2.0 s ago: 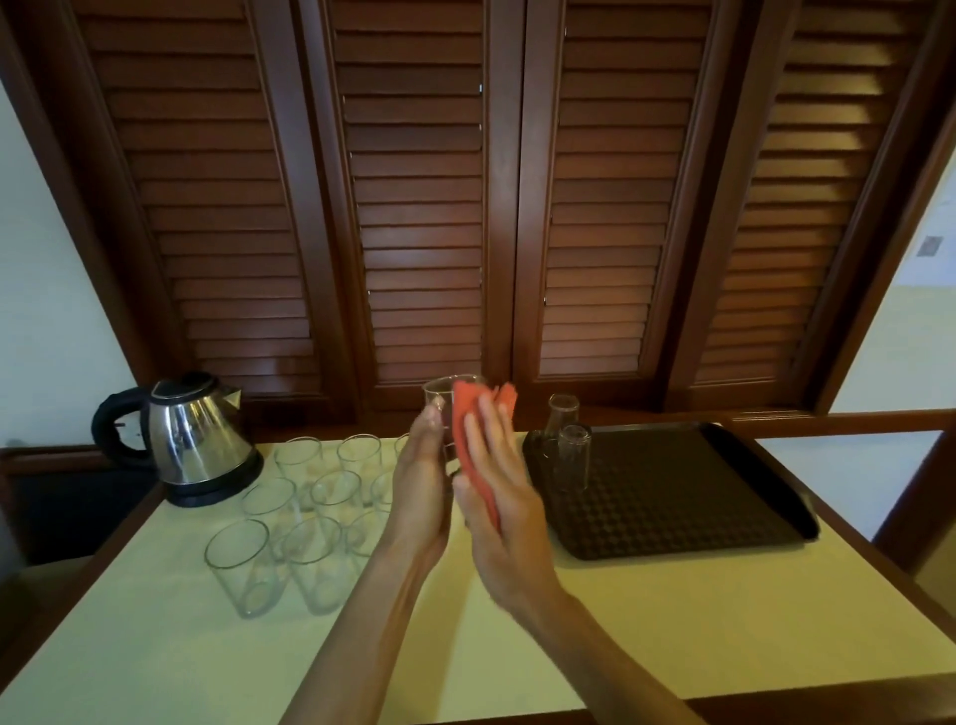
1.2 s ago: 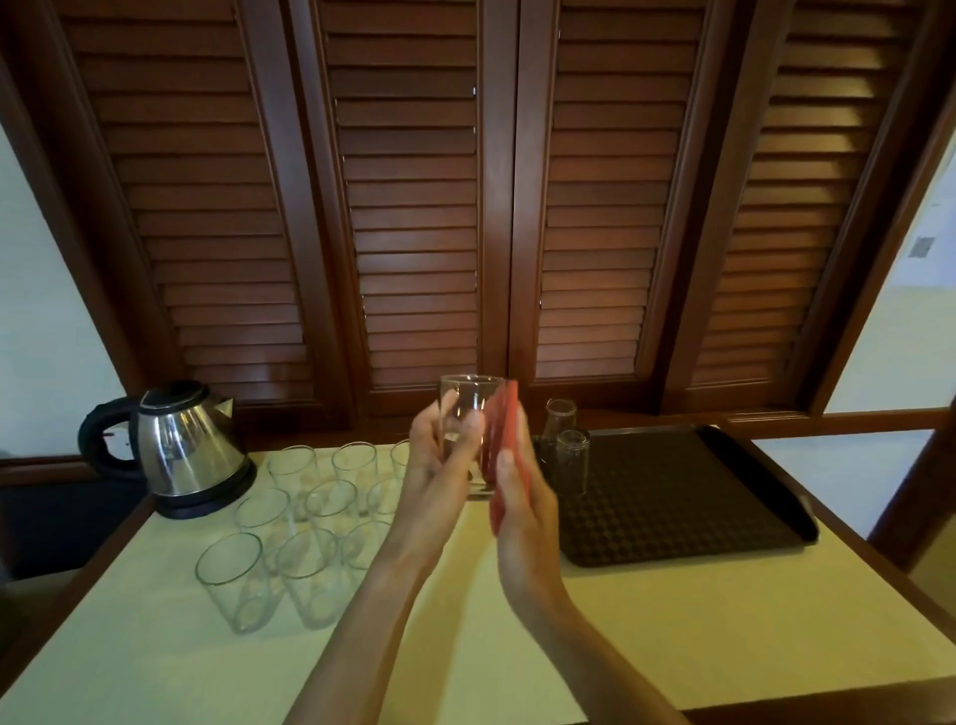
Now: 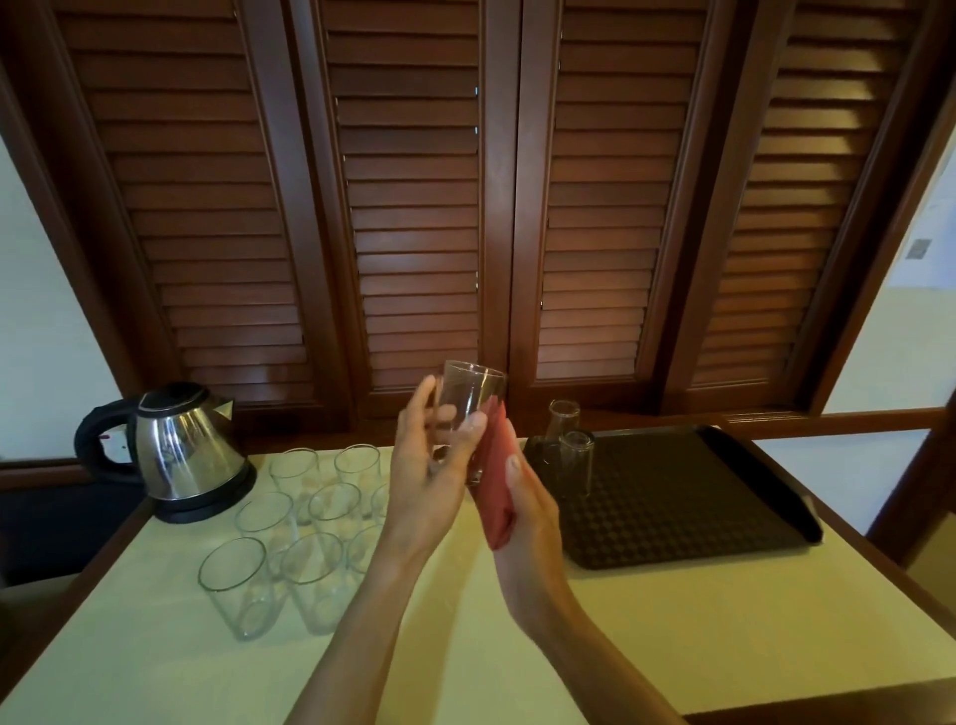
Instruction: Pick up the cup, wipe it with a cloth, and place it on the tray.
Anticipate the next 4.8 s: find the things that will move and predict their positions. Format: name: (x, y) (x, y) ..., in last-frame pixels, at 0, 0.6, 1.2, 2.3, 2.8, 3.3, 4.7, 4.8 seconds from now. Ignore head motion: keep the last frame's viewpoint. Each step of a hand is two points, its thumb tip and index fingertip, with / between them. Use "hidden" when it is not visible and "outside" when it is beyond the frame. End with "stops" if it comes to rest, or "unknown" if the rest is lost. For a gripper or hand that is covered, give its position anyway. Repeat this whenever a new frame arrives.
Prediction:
red cloth: (494, 475) (484, 449) (472, 458) (501, 442) (470, 450) (500, 425) (510, 446) (487, 483)
clear drinking glass: (466, 419) (455, 427) (441, 430) (464, 446) (439, 426) (475, 466) (464, 432) (456, 415)
left hand: (477, 420)/(440, 372) (437, 400)/(467, 400) (420, 417)/(467, 415) (474, 423)/(455, 393) (416, 413)/(464, 408) (477, 452)/(481, 420) (476, 437)/(429, 395) (478, 431)/(426, 386)
right hand: (499, 452)/(486, 417) (479, 468)/(491, 409) (457, 492)/(462, 428) (507, 427)/(496, 393) (463, 469)/(471, 408) (513, 415)/(488, 390) (531, 430)/(495, 414) (524, 441)/(481, 430)

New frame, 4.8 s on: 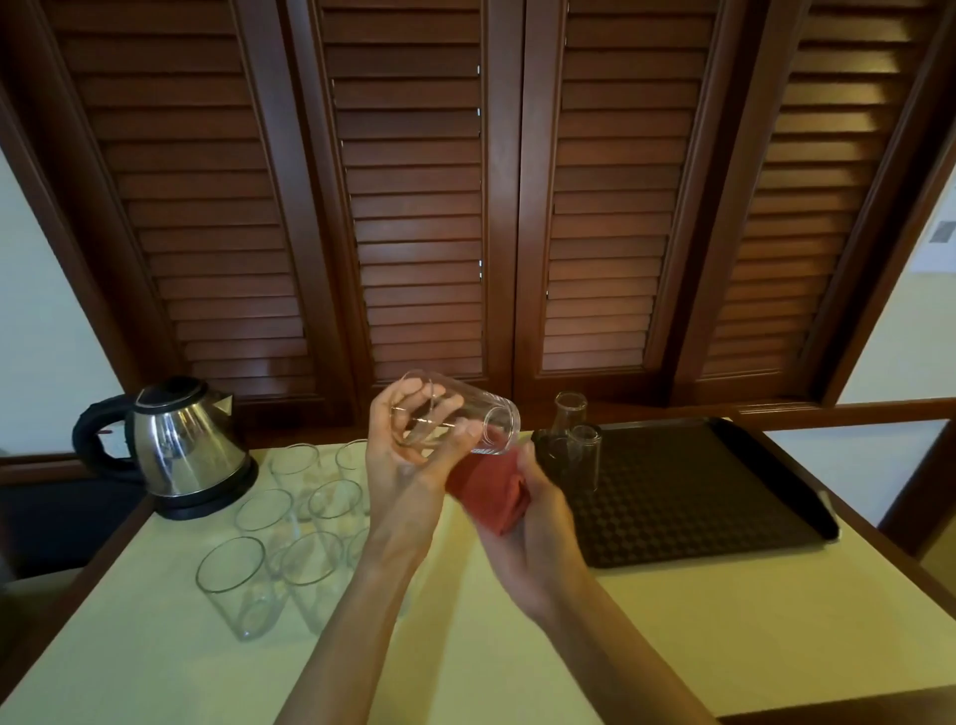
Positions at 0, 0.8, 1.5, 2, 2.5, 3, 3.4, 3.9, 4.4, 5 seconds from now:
red cloth: (490, 484) (497, 402) (454, 413) (476, 413) (469, 439) (486, 407) (480, 445) (480, 431) (483, 464) (477, 458)
clear drinking glass: (457, 414) (467, 442) (438, 439) (450, 445) (453, 433) (464, 446) (454, 431) (454, 452) (455, 441) (451, 445)
left hand: (480, 431)/(425, 383) (457, 448)/(488, 420) (426, 444)/(456, 420) (441, 442)/(475, 424) (440, 416)/(481, 406) (441, 429)/(490, 420) (452, 424)/(468, 398) (469, 433)/(470, 411) (436, 419)/(460, 407) (443, 432)/(459, 411)
right hand: (528, 440)/(484, 428) (492, 419)/(507, 363) (437, 453)/(433, 393) (474, 432)/(490, 380) (456, 479)/(465, 414) (486, 431)/(499, 375) (474, 468)/(484, 406) (486, 444)/(490, 392) (478, 474)/(488, 414) (476, 480)/(482, 419)

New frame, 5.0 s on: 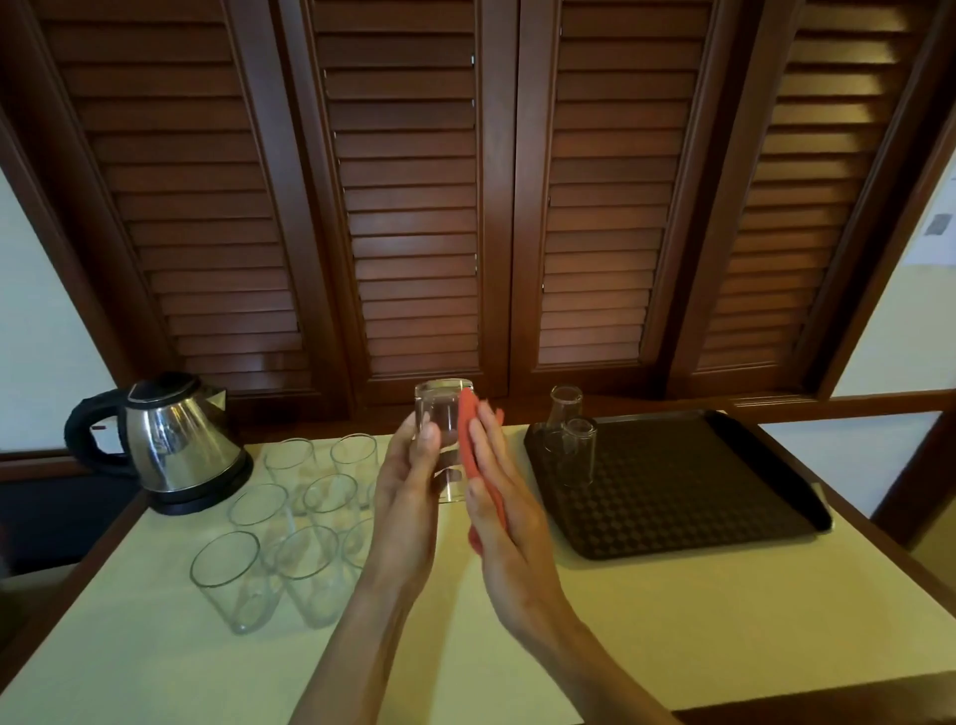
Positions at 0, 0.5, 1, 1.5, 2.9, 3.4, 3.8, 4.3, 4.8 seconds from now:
red cloth: (471, 451) (504, 434) (491, 474) (494, 427) (562, 453) (583, 465) (667, 526) stops
clear drinking glass: (445, 438) (475, 457) (453, 436) (461, 456) (539, 506) (521, 496) (590, 484) (607, 499) (606, 500)
left hand: (436, 425)/(453, 404) (470, 439)/(483, 413) (460, 432)/(462, 400) (490, 495)/(462, 407) (563, 528)/(537, 446) (553, 514)/(520, 453) (617, 500)/(580, 448) (632, 517)/(595, 465) (603, 427)/(571, 403)
right hand: (470, 473)/(475, 412) (507, 440)/(513, 386) (493, 470)/(489, 415) (507, 443)/(485, 401) (576, 483)/(547, 423) (603, 487)/(572, 452) (651, 571)/(634, 541) stops

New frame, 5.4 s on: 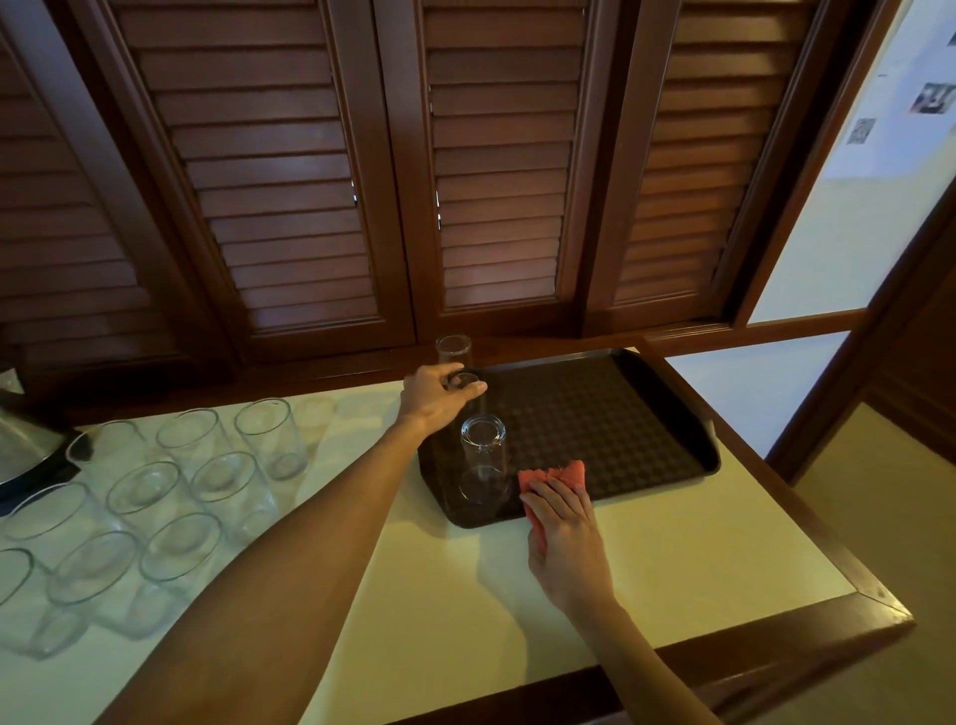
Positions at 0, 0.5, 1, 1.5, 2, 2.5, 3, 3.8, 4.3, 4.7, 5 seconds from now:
red cloth: (551, 483) (540, 494) (411, 537) (360, 549) (265, 392) (189, 412) (230, 388) (201, 446) (186, 381) (176, 437) (189, 438)
clear drinking glass: (191, 564) (191, 564) (191, 564) (190, 566) (189, 431) (181, 423) (226, 438) (173, 403) (176, 413) (174, 380) (182, 382)
left hand: (486, 385)/(460, 367) (322, 427)/(309, 415) (251, 507)/(201, 472) (213, 581)/(176, 518) (159, 426)/(186, 383) (148, 388)/(243, 375) (178, 409)/(264, 393) (134, 381)/(213, 364) (168, 389)/(239, 364) (122, 362)/(233, 360) (131, 367)/(215, 349)
right hand: (533, 525)/(521, 497) (540, 525)/(519, 493) (416, 563)/(384, 539) (378, 547)/(346, 526) (272, 381)/(275, 319) (159, 476)/(176, 382) (205, 424)/(239, 342) (180, 491)/(199, 401) (167, 436)/(191, 345) (150, 502)/(160, 410) (162, 503)/(180, 409)

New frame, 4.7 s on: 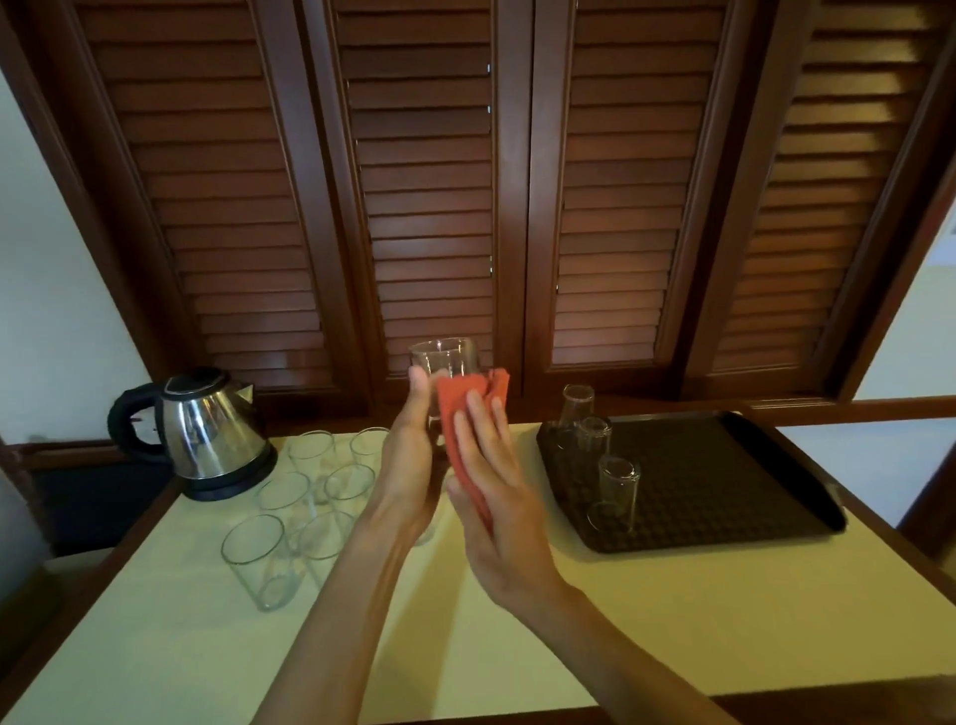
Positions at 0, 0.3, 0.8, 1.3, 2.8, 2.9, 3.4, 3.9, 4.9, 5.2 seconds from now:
red cloth: (468, 423) (473, 425) (514, 377) (484, 403) (494, 365) (477, 421) (513, 382) (506, 422) (490, 418) (478, 422)
clear drinking glass: (445, 389) (453, 390) (479, 401) (464, 390) (457, 384) (452, 366) (475, 404) (473, 394) (456, 404) (446, 410)
left hand: (428, 372)/(475, 379) (436, 375)/(467, 370) (470, 382)/(465, 380) (444, 372)/(483, 374) (434, 367)/(479, 361) (419, 353)/(459, 341) (483, 374)/(479, 350) (444, 368)/(449, 335) (434, 385)/(465, 370) (427, 388)/(478, 383)
right hand: (449, 465)/(458, 403) (454, 468)/(467, 405) (503, 394)/(523, 346) (460, 446)/(471, 386) (475, 404)/(495, 344) (460, 461)/(475, 393) (525, 375)/(527, 335) (510, 415)/(502, 369) (485, 437)/(498, 382) (466, 453)/(478, 389)

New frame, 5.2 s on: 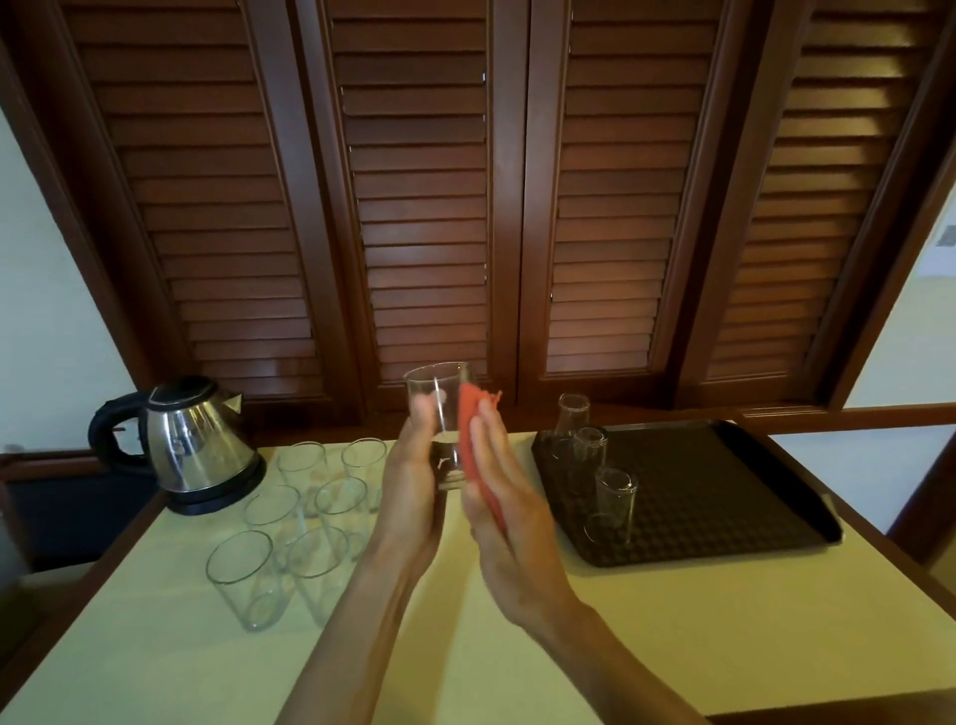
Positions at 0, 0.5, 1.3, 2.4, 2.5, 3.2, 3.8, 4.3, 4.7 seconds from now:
red cloth: (475, 437) (457, 403) (470, 407) (463, 405) (461, 445) (492, 485) (518, 423) (502, 449) (521, 463)
clear drinking glass: (442, 423) (441, 427) (440, 432) (432, 425) (430, 418) (435, 419) (463, 438) (452, 407) (467, 435)
left hand: (422, 401)/(474, 395) (421, 427)/(470, 417) (412, 410)/(468, 407) (417, 404)/(485, 388) (402, 389)/(464, 386) (421, 388)/(452, 385) (477, 439)/(440, 414) (462, 416)/(424, 388) (489, 459)/(441, 406)
right hand: (464, 469)/(475, 402) (433, 458)/(431, 396) (461, 431)/(478, 371) (450, 453)/(457, 385) (455, 484)/(461, 412) (495, 480)/(489, 427) (539, 399)/(518, 368) (520, 416)/(490, 395) (552, 434)/(504, 426)

